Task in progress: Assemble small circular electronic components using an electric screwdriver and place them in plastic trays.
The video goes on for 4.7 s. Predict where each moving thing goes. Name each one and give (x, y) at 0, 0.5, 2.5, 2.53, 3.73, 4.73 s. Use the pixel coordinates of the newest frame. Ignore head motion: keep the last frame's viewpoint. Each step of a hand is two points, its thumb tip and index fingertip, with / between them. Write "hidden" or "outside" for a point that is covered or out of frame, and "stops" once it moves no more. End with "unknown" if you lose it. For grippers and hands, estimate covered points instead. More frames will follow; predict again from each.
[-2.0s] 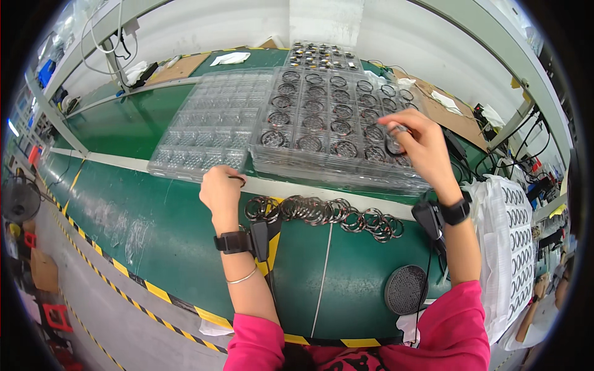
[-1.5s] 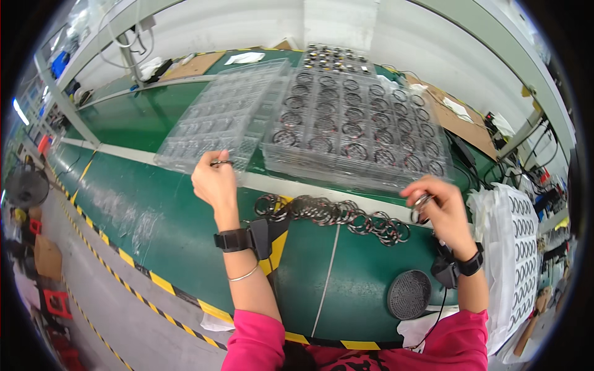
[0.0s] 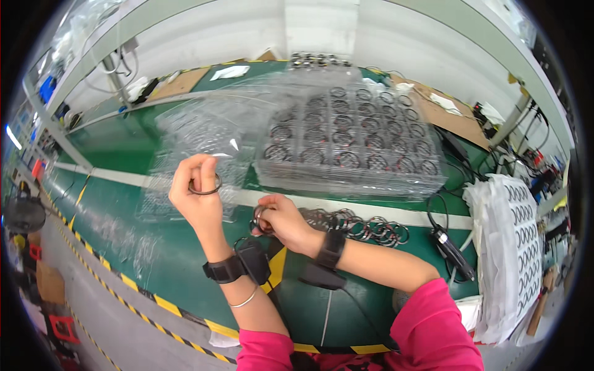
clear plastic compartment tray: (255, 116) (351, 130) (346, 127) stops
single dark metal ring: (204, 185) (268, 163) (244, 246) stops
small bunch of metal rings: (262, 220) (412, 192) (396, 248) (395, 249) (300, 94) (395, 113)
large bunch of metal rings: (327, 221) (327, 221) (339, 222) (338, 222) (350, 240) (329, 213)
left hand: (212, 157)/(208, 160) (266, 152)/(268, 148) (318, 226)/(328, 206) (317, 226)/(329, 207) (338, 239)/(351, 226) (336, 212)/(339, 189)
right hand: (257, 211)/(258, 202) (414, 184)/(405, 177) (403, 243)/(396, 228) (403, 243)/(396, 229) (301, 89)/(304, 89) (398, 107)/(393, 106)

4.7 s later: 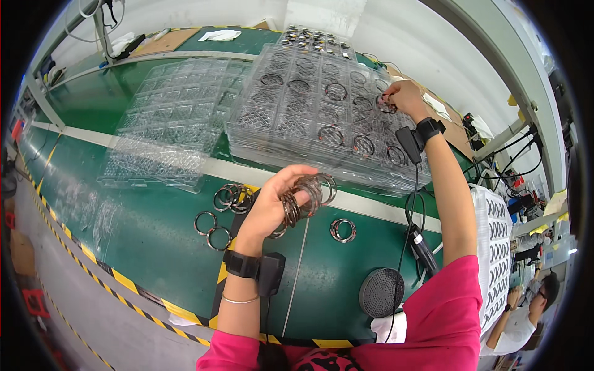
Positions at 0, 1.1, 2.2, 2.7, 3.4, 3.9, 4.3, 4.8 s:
large bunch of metal rings: (304, 197) (304, 196) (325, 196) (300, 71) (298, 47) (347, 64) (374, 75) (411, 89)
left hand: (311, 196)/(317, 171) (308, 194)/(313, 171) (318, 205)/(323, 175) (299, 171)/(274, 147) (273, 170)/(269, 163) (277, 171)/(276, 168) stops
right hand: (391, 98)/(386, 95) (415, 126)/(413, 122) (327, 212)/(323, 174) (310, 65)/(298, 55) (305, 40)/(309, 41) (351, 58)/(358, 61) (380, 68)/(381, 68) (413, 84)/(415, 84)

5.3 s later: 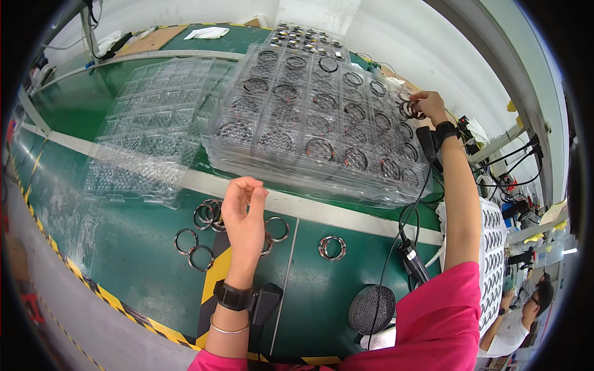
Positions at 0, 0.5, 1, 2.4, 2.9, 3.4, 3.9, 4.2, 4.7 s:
large bunch of metal rings: (411, 109) (393, 95) (352, 77) hidden hidden hidden hidden hidden hidden
left hand: (261, 187)/(261, 184) (263, 186)/(263, 183) (263, 185)/(262, 180) (260, 184)/(259, 180) (258, 182)/(258, 180) (240, 179)/(240, 176) (237, 179)/(239, 175) (235, 180)/(237, 176) (220, 178)/(221, 173)
right hand: (419, 104)/(416, 98) (389, 88)/(388, 84) (343, 74)/(340, 67) (309, 47)/(309, 45) (390, 86)/(402, 82) (288, 57)/(311, 52) (328, 64)/(331, 63) (385, 90)/(386, 90) (394, 100)/(395, 96)

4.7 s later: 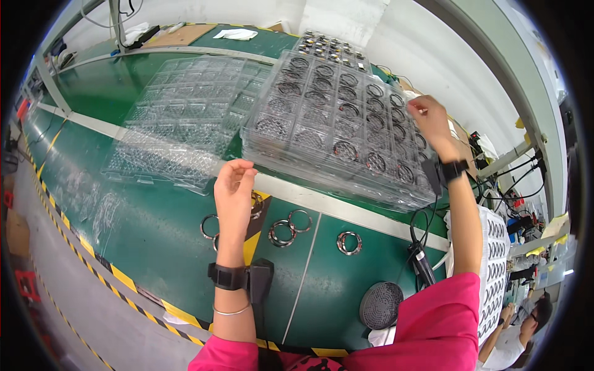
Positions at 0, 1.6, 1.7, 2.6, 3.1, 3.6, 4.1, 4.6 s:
small bunch of metal rings: (349, 243) (281, 150) (286, 130) (368, 125) (388, 135) hidden hidden hidden
left hand: (250, 171)/(251, 166) (254, 213)/(255, 193) (254, 213)/(255, 193) (257, 212)/(257, 192) (255, 211)/(255, 192) (256, 211)/(255, 192) (249, 201)/(248, 184) (236, 194)/(235, 176)
right hand: (409, 111)/(410, 108) (297, 136)/(284, 127) (298, 122)/(286, 113) (368, 124)/(369, 117) (386, 128)/(384, 122) (394, 135)/(391, 124) (338, 136)/(342, 131) (263, 213)/(260, 209)

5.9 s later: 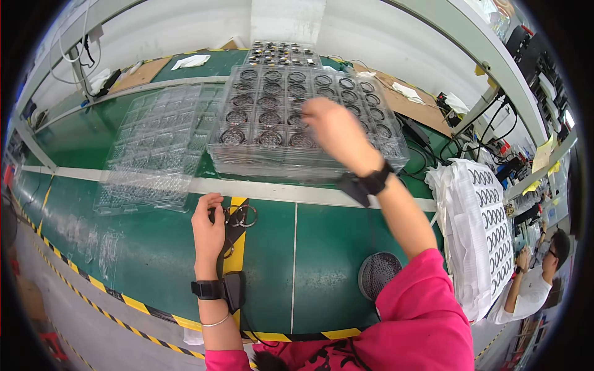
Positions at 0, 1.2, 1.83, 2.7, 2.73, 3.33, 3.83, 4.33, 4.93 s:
clear plastic compartment tray: (153, 145) (157, 96) (299, 113) (312, 112) stops
loose cluster of metal rings: (237, 219) (237, 219) (237, 219) (233, 223) (229, 226) (236, 226) (237, 228) (240, 233) hidden
left hand: (218, 207)/(218, 196) (131, 171)/(128, 178) (215, 149)/(215, 147) (143, 193)/(148, 188) (143, 192)/(148, 187) (141, 194)/(144, 189) (141, 196)/(145, 191) (143, 194)/(147, 188) (163, 179)/(168, 173)
right hand: (312, 120)/(313, 115) (401, 214)/(392, 216) (394, 219)/(388, 219) (260, 223)/(243, 209) (253, 219)/(234, 206) (257, 218)/(251, 215) (243, 202)/(236, 199) (263, 219)/(252, 217) (245, 219)/(222, 215)

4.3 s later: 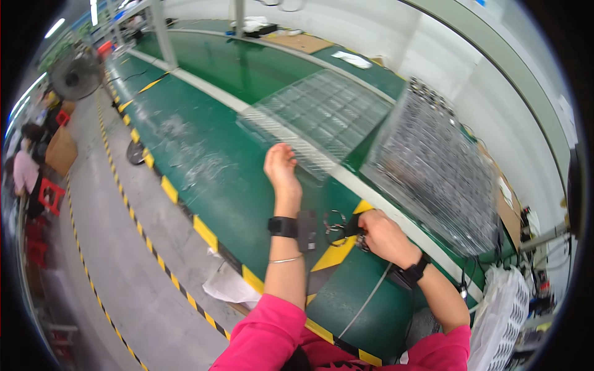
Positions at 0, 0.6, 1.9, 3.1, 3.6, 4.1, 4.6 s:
loose cluster of metal rings: (351, 232) hidden (407, 148) hidden hidden hidden hidden
left hand: (277, 146)/(282, 143) (299, 145)/(307, 143) (283, 148)/(288, 147) (294, 147)/(302, 147) (299, 146)/(305, 146) (294, 149)/(299, 147) (272, 150)/(275, 150)
right hand: (370, 232)/(363, 225) (357, 223)/(342, 208) (411, 146)/(407, 134) unknown

